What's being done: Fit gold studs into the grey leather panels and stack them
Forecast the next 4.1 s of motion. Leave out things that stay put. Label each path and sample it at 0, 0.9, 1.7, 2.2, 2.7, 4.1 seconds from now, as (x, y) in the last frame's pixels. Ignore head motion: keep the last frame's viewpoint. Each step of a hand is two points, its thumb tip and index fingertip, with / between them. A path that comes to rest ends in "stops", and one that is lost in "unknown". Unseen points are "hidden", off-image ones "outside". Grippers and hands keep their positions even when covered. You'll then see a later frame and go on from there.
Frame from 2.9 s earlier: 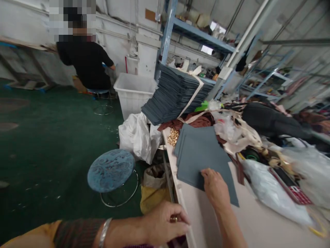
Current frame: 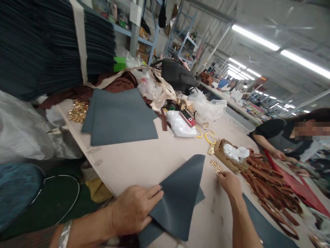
grey leather panel: (178, 196) (176, 201) (175, 196) outside outside outside
handful of gold studs: hidden hidden hidden hidden (152, 213) (128, 179)
gold stud: hidden hidden (160, 181) (246, 204) (268, 246) (268, 246)
left hand: (146, 215)/(163, 195) (152, 217)/(160, 201) (147, 204)/(163, 199) (152, 201)/(162, 184) (154, 216)/(162, 185) (127, 182)/(135, 160)
right hand: (222, 175)/(219, 176) (164, 189)/(161, 193) (187, 179)/(194, 164) outside (210, 245)/(208, 228) (132, 179)/(130, 175)

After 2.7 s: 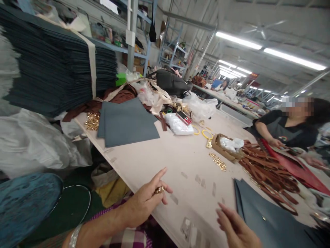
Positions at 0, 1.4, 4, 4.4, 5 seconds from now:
grey leather panel: (129, 123) (129, 123) (177, 184) (177, 182) (177, 187)
handful of gold studs: (160, 189) (139, 168) hidden hidden hidden
left hand: (161, 191)/(166, 170) (138, 170)/(142, 154) (147, 193)/(164, 180) (145, 197)/(164, 179) (151, 199)/(165, 182)
right hand: (208, 211)/(207, 202) (141, 167)/(139, 166) (215, 165)/(212, 162) (210, 158)/(212, 160) (190, 161)/(190, 163)

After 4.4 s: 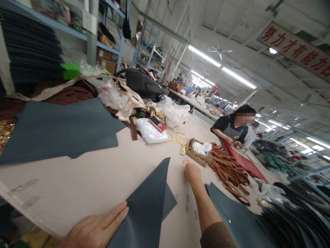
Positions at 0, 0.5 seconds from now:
grey leather panel: (147, 207) (139, 219)
left hand: (96, 247)/(127, 211) outside/(128, 214)
right hand: (184, 167)/(186, 168) (161, 181)/(162, 182)

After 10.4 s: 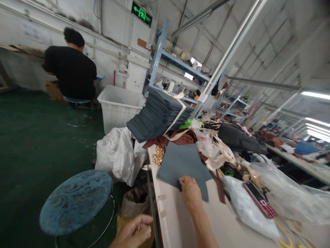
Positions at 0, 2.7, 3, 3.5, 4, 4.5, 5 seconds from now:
grey leather panel: (183, 167) outside outside outside outside outside outside
left hand: (149, 223)/(150, 221) outside outside outside outside outside outside
right hand: (184, 182)/(180, 186) outside outside outside outside outside outside

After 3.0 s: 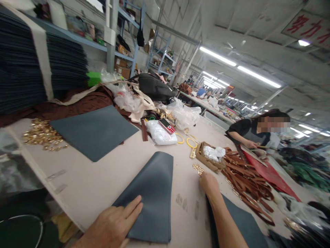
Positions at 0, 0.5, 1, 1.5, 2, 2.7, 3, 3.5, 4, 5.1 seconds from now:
grey leather panel: (150, 196) (136, 198) (131, 194) (121, 190) (132, 191) (152, 191) (171, 203) outside (200, 213) (200, 213)
handful of gold studs: hidden hidden hidden hidden hidden hidden hidden (153, 241) (144, 242) (104, 247)
gold stud: hidden hidden hidden hidden (139, 202) (141, 199) (187, 210) (263, 227) hidden hidden
left hand: (113, 237)/(141, 208) (130, 240)/(139, 217) (130, 235)/(138, 221) (131, 237)/(137, 221) (129, 234)/(139, 221) (124, 220)/(139, 211) (169, 232)/(172, 224) (155, 239)/(163, 216) (142, 245)/(155, 209) outside/(131, 208)
right hand: (204, 178)/(201, 179) (150, 196)/(148, 200) (141, 202)/(137, 205) (141, 202)/(138, 208) (141, 201)/(139, 203) (146, 229)/(140, 227) unknown

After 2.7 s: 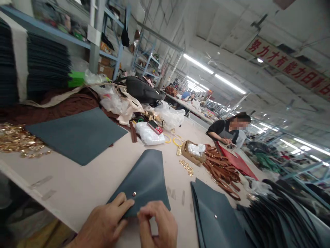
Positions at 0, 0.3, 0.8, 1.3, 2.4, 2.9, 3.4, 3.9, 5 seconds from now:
grey leather panel: (144, 185) (162, 188) (238, 211) (184, 193) stops
grey leather panel: (80, 134) (80, 134) (80, 134) (80, 134) (80, 134) (80, 134) (80, 134) (85, 137) (87, 209)
handful of gold studs: hidden hidden (148, 225) (140, 225) (105, 236) (103, 240) (99, 239) (36, 246) hidden
gold stud: (134, 194) (175, 196) (229, 199) hidden hidden hidden hidden hidden hidden
left hand: (119, 215)/(133, 205) (161, 211)/(163, 207) (149, 222)/(155, 204) (139, 227)/(148, 198) outside/(125, 203) outside/(132, 217) outside/(126, 223) outside/(77, 216) (30, 232)/(46, 227)

